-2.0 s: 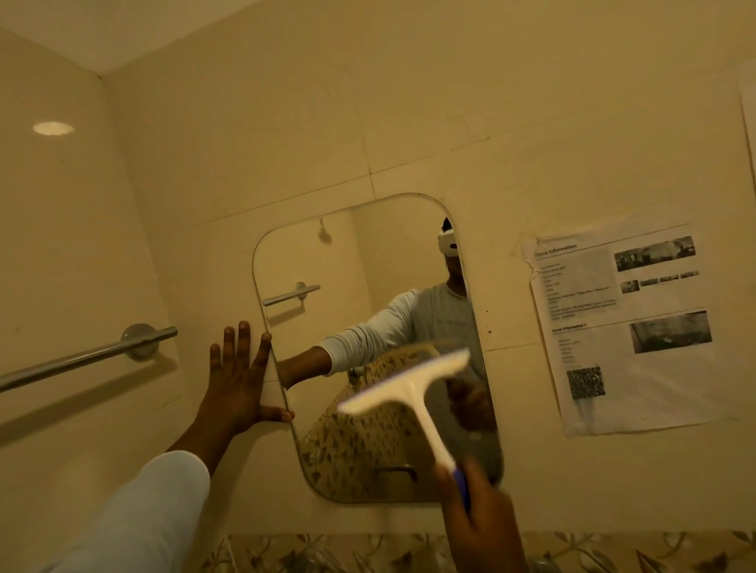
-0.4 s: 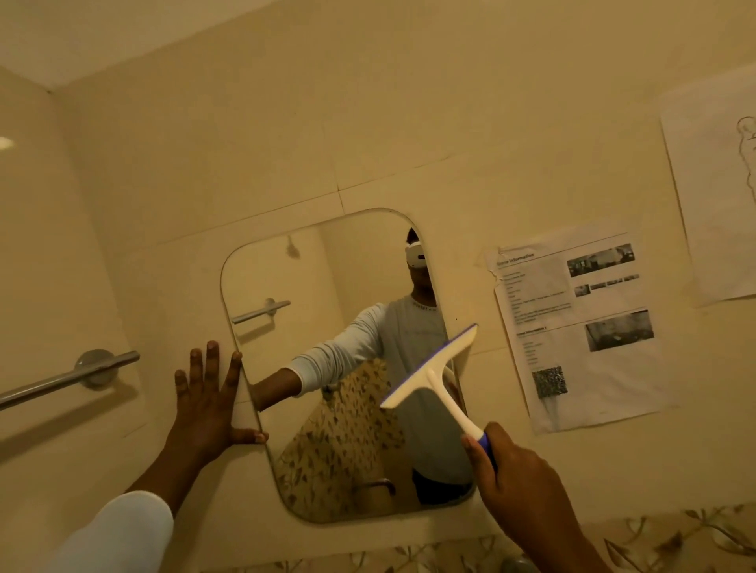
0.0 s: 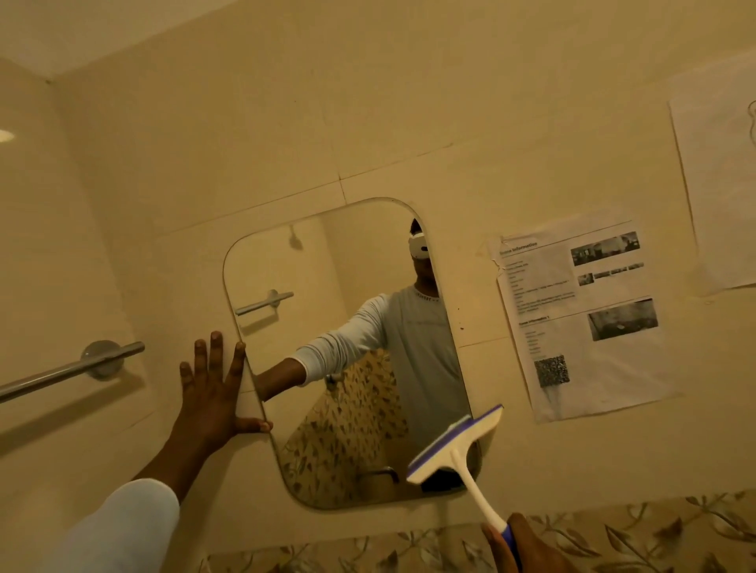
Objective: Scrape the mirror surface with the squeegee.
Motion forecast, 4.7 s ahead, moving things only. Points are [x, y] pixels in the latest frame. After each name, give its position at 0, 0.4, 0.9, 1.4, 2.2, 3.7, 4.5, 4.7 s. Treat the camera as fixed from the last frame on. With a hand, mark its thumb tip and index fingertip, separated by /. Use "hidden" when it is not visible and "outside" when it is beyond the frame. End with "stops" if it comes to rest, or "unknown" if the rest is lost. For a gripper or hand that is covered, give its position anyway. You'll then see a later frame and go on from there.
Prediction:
white and blue squeegee: [455, 450] [460, 514] [313, 268] [288, 292] [283, 395] [317, 410] [323, 286] [348, 301]
left hand: [272, 442]/[243, 351] [273, 439]/[242, 348] [276, 424]/[235, 347] [278, 419]/[238, 344] [272, 427]/[235, 344] [274, 430]/[236, 344] [273, 436]/[241, 347] [273, 436]/[241, 345]

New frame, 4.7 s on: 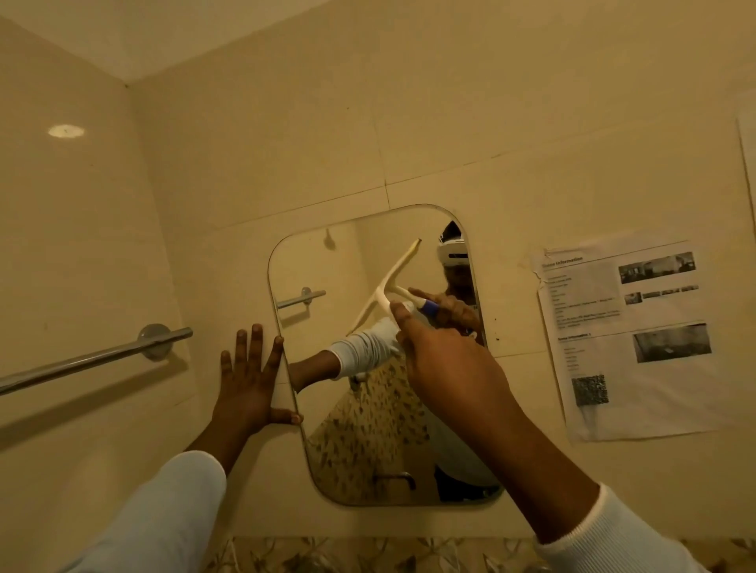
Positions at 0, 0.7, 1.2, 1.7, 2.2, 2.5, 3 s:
white and blue squeegee: [387, 304] [448, 414] [417, 371] [388, 329] [359, 289] [367, 283] [382, 317]
right hand: [406, 343]/[396, 293] [454, 464]/[484, 417] unknown

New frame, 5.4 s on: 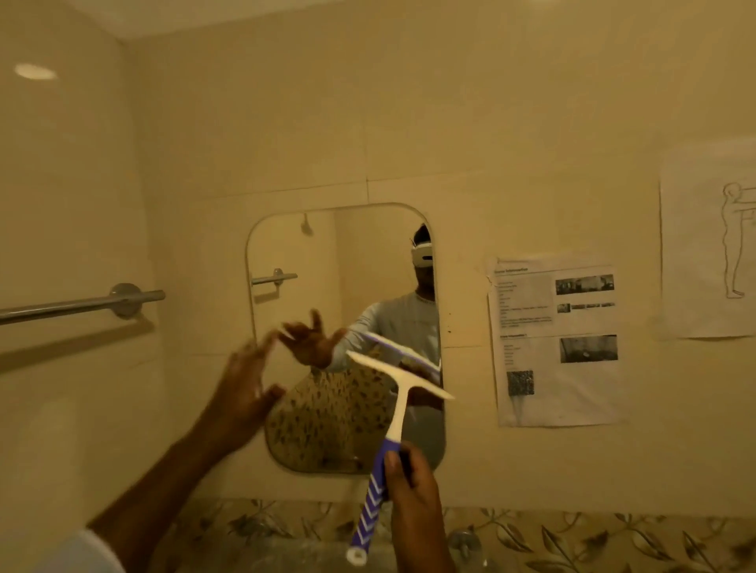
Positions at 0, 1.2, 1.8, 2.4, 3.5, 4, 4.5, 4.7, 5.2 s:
white and blue squeegee: hidden [377, 269] [399, 260] [312, 259] [262, 241] [400, 296] [399, 300] [380, 308] [299, 333]

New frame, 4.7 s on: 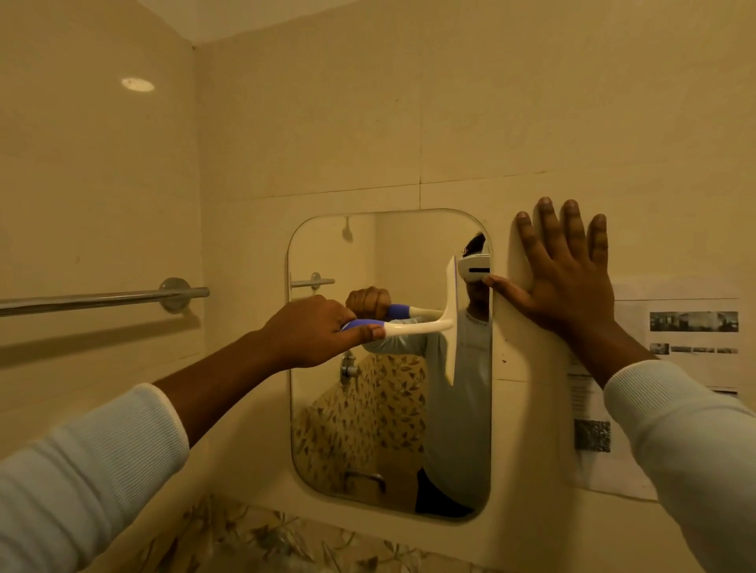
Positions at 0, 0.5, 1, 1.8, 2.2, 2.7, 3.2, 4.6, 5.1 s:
white and blue squeegee: [422, 327] [332, 346] [290, 352] [268, 359] [428, 383] [457, 392] [388, 391] [272, 391] [243, 396]
left hand: [377, 333]/[348, 344] [289, 352]/[260, 369] [246, 361]/[207, 378] [221, 365]/[182, 386] [380, 390]/[347, 399] [410, 401]/[382, 402] [343, 399]/[314, 407] [223, 402]/[191, 417] [192, 408]/[158, 429]

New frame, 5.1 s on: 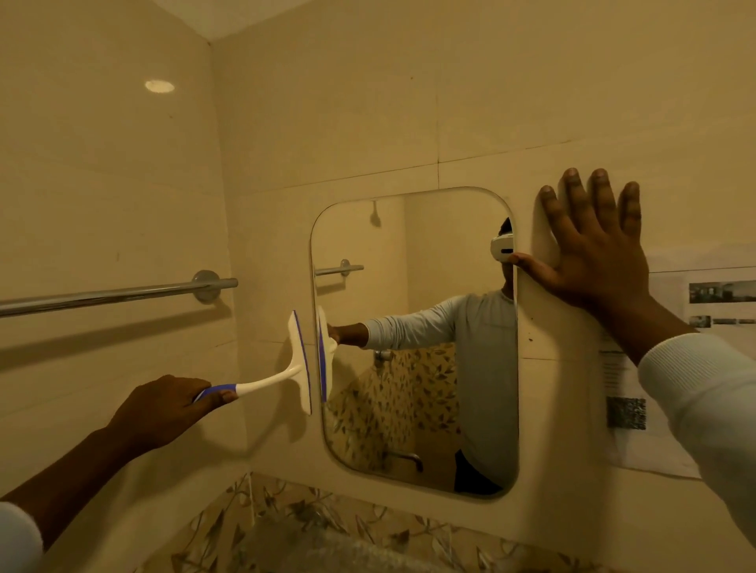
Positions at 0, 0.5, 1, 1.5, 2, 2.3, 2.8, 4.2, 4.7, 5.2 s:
white and blue squeegee: [274, 379] [443, 412] [479, 431] [389, 434] [318, 424] [309, 423] [284, 420] [456, 475] [375, 471] [325, 456]
left hand: [228, 391]/[199, 411] [395, 418]/[366, 423] [433, 437]/[403, 433] [344, 441]/[319, 442] [275, 434]/[246, 444] [267, 434]/[236, 448] [243, 432]/[213, 448] [411, 481]/[381, 477] [332, 480]/[309, 479] [283, 468]/[257, 474]

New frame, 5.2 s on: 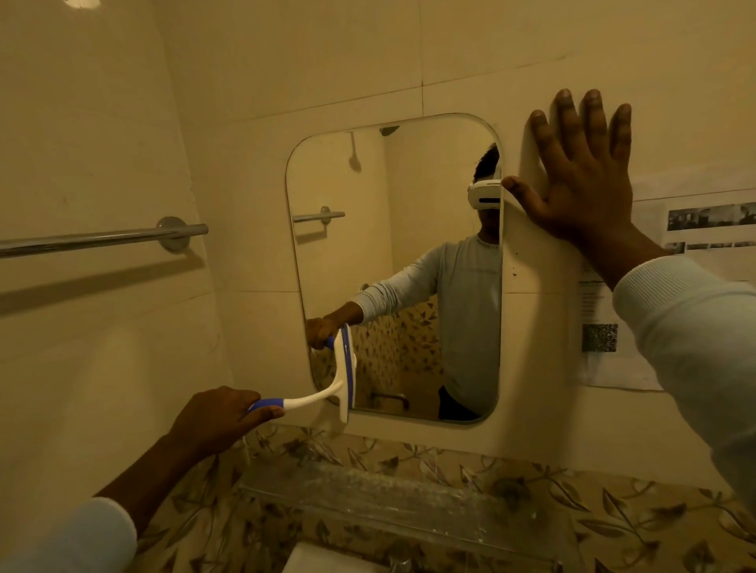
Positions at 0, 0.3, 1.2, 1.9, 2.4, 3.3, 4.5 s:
white and blue squeegee: [317, 397] [298, 392] [306, 340] [471, 190] [395, 186] [259, 195] [316, 179]
left hand: [276, 410]/[250, 419] [255, 408]/[228, 419] [262, 359]/[232, 377] [427, 193]/[380, 219] [350, 190]/[310, 220] [216, 195]/[161, 221] [357, 256]/[374, 255]
right hand: [510, 178]/[546, 106] [510, 177]/[546, 106] [511, 177]/[547, 106] [525, 167]/[547, 108] [521, 171]/[548, 108] [520, 173]/[548, 108] [319, 227]/[330, 239]

